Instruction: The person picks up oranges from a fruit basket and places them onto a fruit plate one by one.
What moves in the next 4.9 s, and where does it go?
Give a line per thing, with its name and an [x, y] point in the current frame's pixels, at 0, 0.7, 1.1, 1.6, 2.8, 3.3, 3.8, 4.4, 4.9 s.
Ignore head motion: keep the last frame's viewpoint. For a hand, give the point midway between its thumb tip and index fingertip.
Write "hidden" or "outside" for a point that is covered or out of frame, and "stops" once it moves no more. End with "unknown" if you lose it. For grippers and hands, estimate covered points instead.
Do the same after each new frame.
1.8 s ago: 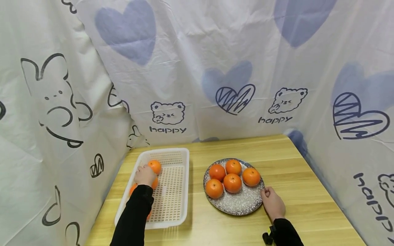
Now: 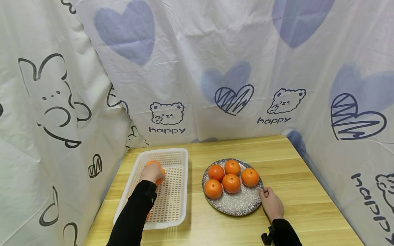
orange: [156, 177] [177, 160] [200, 164] [226, 190] [229, 201] stops
left hand: [157, 177] [176, 158] [200, 165] [228, 190] [230, 199] [230, 200] [231, 200] [207, 164] [154, 165]

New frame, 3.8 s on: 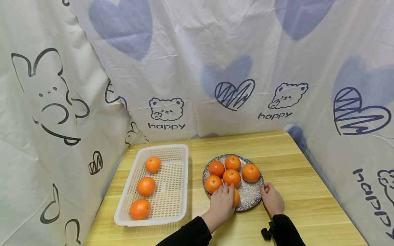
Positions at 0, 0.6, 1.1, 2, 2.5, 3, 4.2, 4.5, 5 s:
orange: [146, 187] [146, 187] [146, 187] [147, 188] [146, 188] [153, 188] [233, 182] [251, 188] [255, 193]
left hand: [232, 196] [208, 161] [154, 162] [147, 191] [148, 192] [154, 189] [237, 182] [255, 188] [259, 195]

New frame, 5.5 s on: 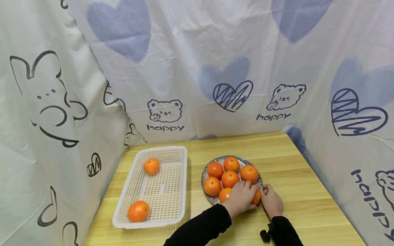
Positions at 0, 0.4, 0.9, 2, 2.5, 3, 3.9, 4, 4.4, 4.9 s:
left hand: [255, 197] [253, 193] [252, 193] [250, 188] [250, 189] [245, 185] [141, 191] [142, 197] [141, 211] [141, 211]

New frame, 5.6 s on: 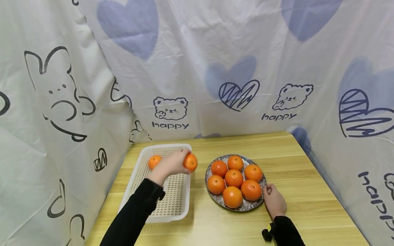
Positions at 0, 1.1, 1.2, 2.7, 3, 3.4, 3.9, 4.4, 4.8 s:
orange: [188, 163] [232, 160] [231, 160] stops
orange: [155, 163] [155, 163] [155, 163] [155, 163] [155, 163] [155, 163] [158, 161] [163, 161] [169, 163]
left hand: [189, 163] [231, 158] [230, 157] [224, 154] [202, 142] [166, 150] [157, 160] [162, 164] [168, 163]

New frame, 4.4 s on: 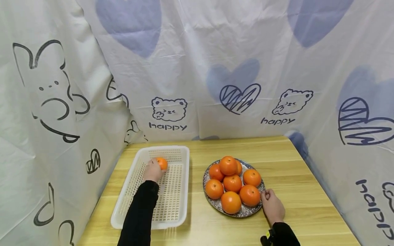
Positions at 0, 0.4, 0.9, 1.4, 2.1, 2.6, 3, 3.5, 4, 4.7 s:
orange: [160, 164] [166, 165] [176, 158] [214, 157] [240, 186] stops
left hand: [158, 166] [165, 166] [175, 156] [213, 157] [241, 185] [241, 184] [241, 184] [240, 184] [238, 184] [224, 207]

